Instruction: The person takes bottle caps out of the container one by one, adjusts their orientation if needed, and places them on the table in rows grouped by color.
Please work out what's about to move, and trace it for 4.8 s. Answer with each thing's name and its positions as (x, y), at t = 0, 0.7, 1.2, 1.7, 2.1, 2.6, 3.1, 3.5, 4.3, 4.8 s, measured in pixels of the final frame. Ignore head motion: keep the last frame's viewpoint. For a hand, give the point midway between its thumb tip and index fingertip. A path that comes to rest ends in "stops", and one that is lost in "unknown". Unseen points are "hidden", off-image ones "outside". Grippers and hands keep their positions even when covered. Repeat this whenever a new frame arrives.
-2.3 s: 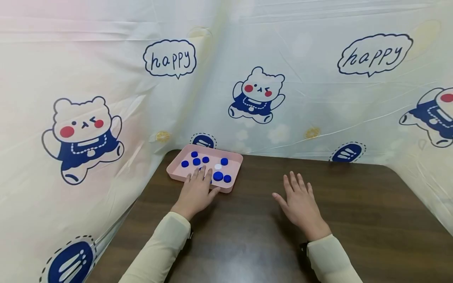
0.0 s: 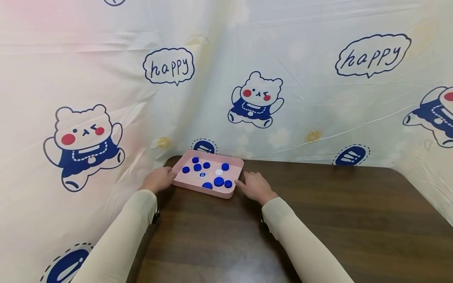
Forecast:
pink plastic tray: (207, 173) (207, 174) (207, 174) (209, 176) (214, 179) (221, 181) (234, 184) (243, 190) (266, 193) (271, 194)
left hand: (166, 173) (163, 173) (163, 174) (165, 177) (169, 180) (176, 185) (190, 189) (198, 195) (221, 199) (226, 201)
right hand: (234, 177) (230, 179) (228, 185) (232, 187) (239, 190) (249, 190) (263, 192) (273, 197) (297, 202) (304, 202)

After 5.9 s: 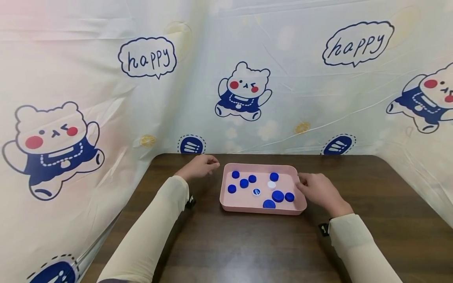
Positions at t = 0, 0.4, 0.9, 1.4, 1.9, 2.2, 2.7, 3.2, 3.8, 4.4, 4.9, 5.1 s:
large blue bottle cap: (277, 197) (277, 197) (277, 196) (277, 196) (277, 196) (278, 194) (271, 190) (257, 190) (240, 199) (226, 210) (219, 219) (218, 222)
right hand: (291, 181) (276, 188) (271, 197) (270, 198) (269, 197) (270, 195) (263, 192) (249, 192) (231, 201) (217, 211) (210, 221) (208, 223)

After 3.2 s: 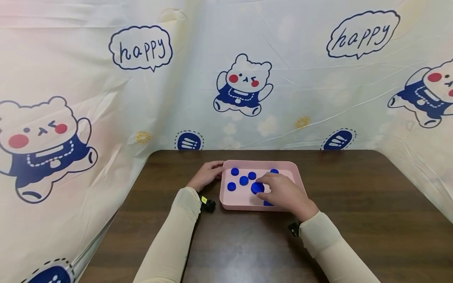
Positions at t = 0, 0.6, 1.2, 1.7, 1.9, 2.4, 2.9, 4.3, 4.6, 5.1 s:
large blue bottle cap: (258, 188) (241, 197) (227, 210) (220, 219) (218, 221) (218, 225) stops
right hand: (250, 190) (232, 200) (218, 211) (210, 221) (208, 223) (209, 226) (210, 230) (229, 208) (242, 197) (256, 189)

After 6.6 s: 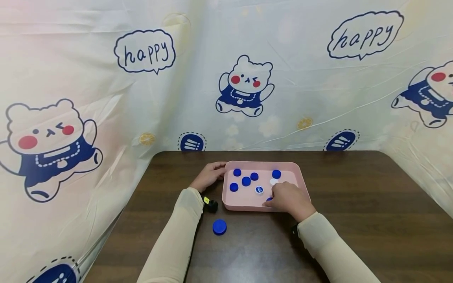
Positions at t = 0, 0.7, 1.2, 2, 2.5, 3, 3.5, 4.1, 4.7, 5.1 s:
large blue bottle cap: (271, 200) (272, 197) (270, 192) (260, 193) (248, 200) (242, 206) (237, 211) (234, 217) (233, 221) (233, 222)
right hand: (262, 205) (265, 201) (260, 194) (250, 194) (238, 202) (232, 207) (227, 213) (223, 218) (223, 224) (224, 226)

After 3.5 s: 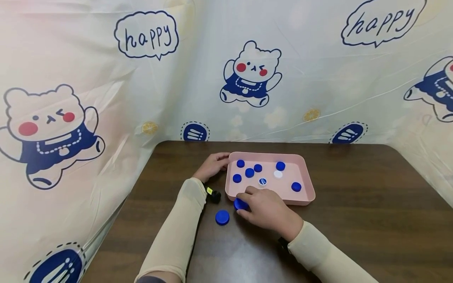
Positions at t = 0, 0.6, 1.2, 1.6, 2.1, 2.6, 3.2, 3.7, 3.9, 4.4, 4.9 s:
large blue bottle cap: (241, 204) (237, 210) (236, 214) (236, 215) stops
right hand: (231, 206) (226, 210) (226, 216) (227, 218) (227, 220) (227, 221) (226, 221) (226, 222) (226, 221) (233, 222) (240, 219)

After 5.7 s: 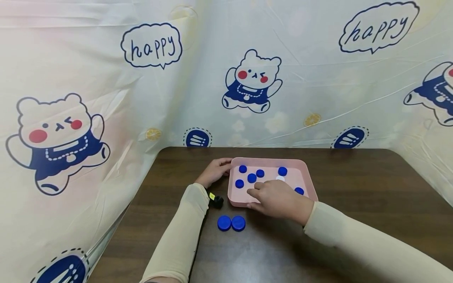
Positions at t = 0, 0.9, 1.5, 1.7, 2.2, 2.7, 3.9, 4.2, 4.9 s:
right hand: (241, 201) (244, 181) stops

